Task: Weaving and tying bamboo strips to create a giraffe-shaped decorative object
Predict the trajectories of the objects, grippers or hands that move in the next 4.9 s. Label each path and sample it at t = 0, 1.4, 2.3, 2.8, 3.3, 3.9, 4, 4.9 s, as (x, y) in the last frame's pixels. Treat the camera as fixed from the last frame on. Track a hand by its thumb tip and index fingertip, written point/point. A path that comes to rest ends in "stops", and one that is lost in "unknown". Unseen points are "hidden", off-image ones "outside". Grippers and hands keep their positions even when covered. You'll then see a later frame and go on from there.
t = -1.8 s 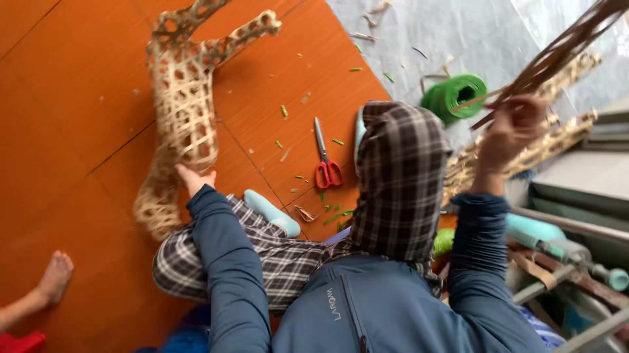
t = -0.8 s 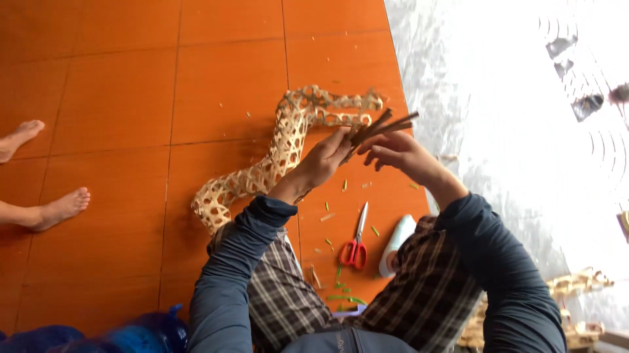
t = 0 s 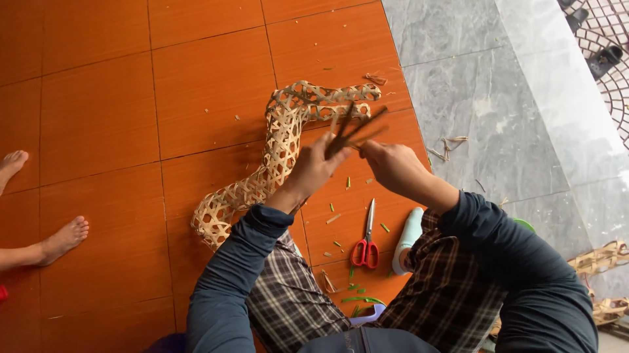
narrow woven bamboo strip piece: (314, 169) (295, 190) (311, 186) (278, 178) (281, 179) (309, 168) (341, 117) (305, 171)
left hand: (347, 151)/(342, 150) (356, 159)/(348, 176) (362, 161)/(371, 147) (348, 153)/(365, 136) (351, 165)/(365, 153) (362, 148)/(363, 141) (343, 132)/(352, 127) (307, 144)/(296, 138)
right hand: (370, 152)/(367, 157) (404, 141)/(389, 157) (369, 171)/(367, 176) (370, 159)/(373, 171) (375, 150)/(379, 170) (380, 143)/(379, 141) (363, 155)/(374, 119) (447, 229)/(422, 220)

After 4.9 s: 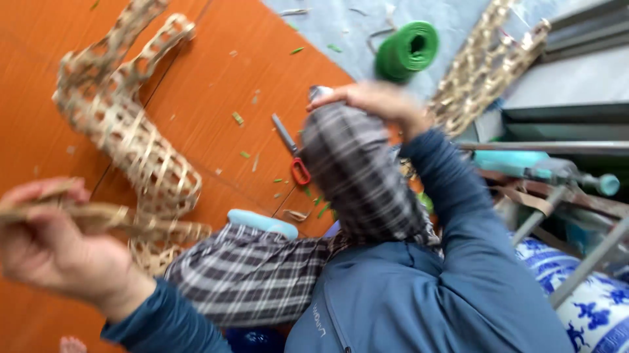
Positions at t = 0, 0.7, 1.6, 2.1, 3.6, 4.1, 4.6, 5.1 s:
narrow woven bamboo strip piece: (98, 218) (133, 208) (142, 196) (141, 195) (161, 243) (128, 305) (127, 278) (123, 281)
red-handled scissors: (295, 157) (295, 157) (295, 157) (295, 157) (295, 157) (293, 143) (308, 140) (315, 109)
green twine spool: (407, 51) (407, 51) (414, 35) (403, 35) stops
length of green twine: hidden hidden hidden hidden (256, 91) (203, 134) (182, 131) (167, 138)
left hand: (36, 209)/(42, 192) (94, 178)/(80, 167) (119, 167)/(108, 159) (116, 166)/(108, 157) (219, 151)/(180, 112) (152, 169)/(159, 159) (101, 179)/(114, 178) (93, 182)/(107, 183)
right hand: (344, 103)/(318, 108) (374, 85)/(376, 86) (376, 84)/(382, 77) (398, 90)/(400, 77) (200, 114)/(197, 121) (281, 149)/(293, 146) (302, 145)/(309, 140) (329, 83)/(313, 100)

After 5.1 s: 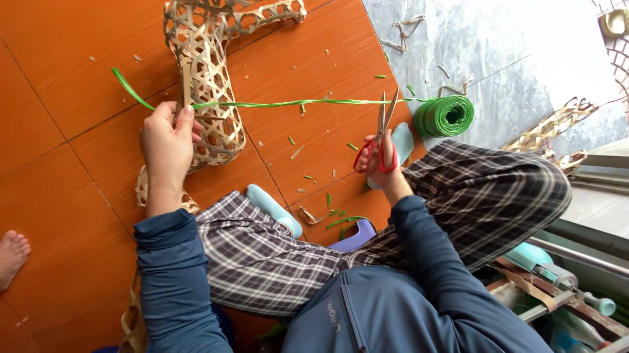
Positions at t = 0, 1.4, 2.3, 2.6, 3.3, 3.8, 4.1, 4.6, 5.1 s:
narrow woven bamboo strip piece: (157, 206) (180, 190) (232, 132) (234, 125) (222, 132) (216, 147) (213, 163) (223, 157) (223, 160)
red-handled scissors: (380, 139) (302, 213) stops
length of green twine: (265, 104) (237, 84) (269, 82) (262, 93) (254, 103) (261, 111) (259, 130) stops
left hand: (189, 107)/(194, 114) (260, 108)/(262, 101) (269, 98)/(273, 104) (261, 113)/(267, 114) (250, 112)/(255, 122) (234, 102)/(249, 114) (231, 105)/(237, 104) (246, 105)/(251, 105) (253, 109)/(251, 97)
right hand: (391, 127)/(368, 136) (281, 107)/(279, 101) (277, 101)/(276, 103) (269, 110)/(272, 109) (280, 105)/(278, 103) (270, 133)/(275, 129) (279, 156)/(280, 151) (259, 100)/(261, 96) (252, 114)/(259, 114)

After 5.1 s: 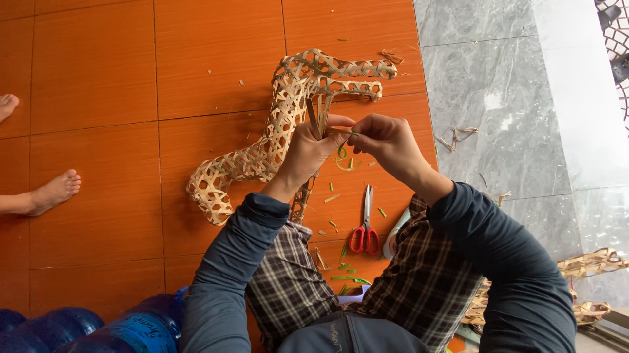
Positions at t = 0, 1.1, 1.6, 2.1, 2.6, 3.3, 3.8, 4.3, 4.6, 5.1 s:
narrow woven bamboo strip piece: (310, 162) (310, 163) (310, 164) (314, 156) (322, 137) (328, 134) (336, 135) (294, 171) (298, 164) (238, 119)
length of green twine: (344, 149) (351, 149) (357, 153) (354, 157) (355, 160) (358, 163) (365, 154) (376, 170) (371, 161) (360, 120)
left hand: (354, 133)/(357, 124) (350, 134)/(344, 146) (348, 134)/(342, 146) (350, 136)/(350, 144) (341, 141)/(350, 140) (354, 128)/(351, 141) (358, 132)/(349, 144) (352, 136)/(350, 137) (346, 126)/(344, 125) (241, 105)/(244, 100)
right hand: (346, 138)/(350, 140) (360, 142)/(358, 140) (352, 141)/(352, 136) (356, 140)/(357, 138) (357, 143)/(356, 134) (362, 140)/(362, 136) (359, 136)/(362, 127) (358, 141)/(364, 114) (367, 145)/(373, 116) (460, 143)/(457, 121)

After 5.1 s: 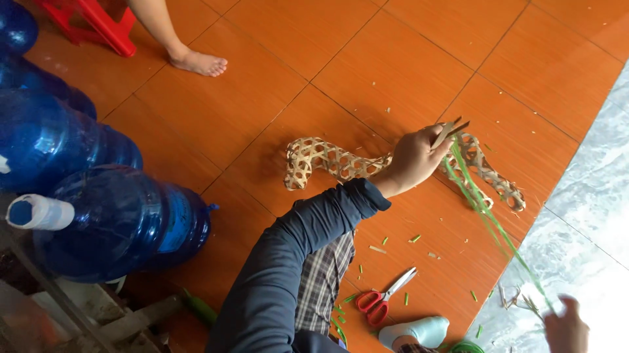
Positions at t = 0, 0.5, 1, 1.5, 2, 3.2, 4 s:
narrow woven bamboo strip piece: (432, 145) (462, 178) (481, 231) (483, 225) (467, 210) (395, 208) (387, 206)
length of green twine: (496, 224) (472, 215) (462, 265) (463, 278) (468, 260) (488, 267) (499, 277)
left hand: (449, 139)/(451, 137) (477, 193)/(471, 196) (487, 247)/(484, 247) (486, 241)/(478, 236) (497, 228)/(495, 237) (473, 224)/(459, 227) (482, 239)/(491, 235)
right hand: (549, 315)/(562, 296) (547, 309)/(551, 294) (479, 261)/(472, 261) (466, 275)/(470, 249) (470, 249)/(471, 235) (494, 238)/(510, 208) (512, 230)/(506, 233)

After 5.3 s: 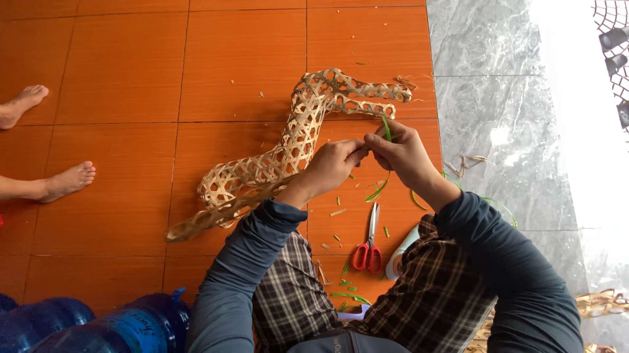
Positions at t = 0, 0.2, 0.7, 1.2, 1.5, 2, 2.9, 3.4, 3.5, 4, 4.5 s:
narrow woven bamboo strip piece: (270, 191) (273, 190) (272, 189) (291, 181) (290, 184) (286, 176) (270, 185) (260, 169) (269, 177) (257, 187) (267, 226)
length of green twine: (389, 169) (388, 166) (387, 169) (382, 167) (376, 163) (360, 146) (383, 167) (369, 174) (370, 182) (388, 192) (399, 189)
left hand: (366, 151)/(369, 153) (366, 149)/(370, 151) (358, 144)/(361, 148) (353, 141)/(359, 139) (358, 152)/(363, 134) (350, 138)/(356, 129) (356, 141)/(361, 138) (355, 183)/(357, 188) (359, 195)/(362, 198) (351, 159)/(351, 161) (349, 157)/(356, 155)
right hand: (368, 134)/(376, 146) (370, 132)/(376, 142) (366, 136)/(367, 137) (379, 137)/(375, 129) (373, 141)/(373, 132) (355, 160)/(359, 133) (359, 139)/(362, 140) (371, 176)/(379, 167) (375, 162)/(377, 164) (347, 187)/(354, 193) (362, 159)/(360, 159)

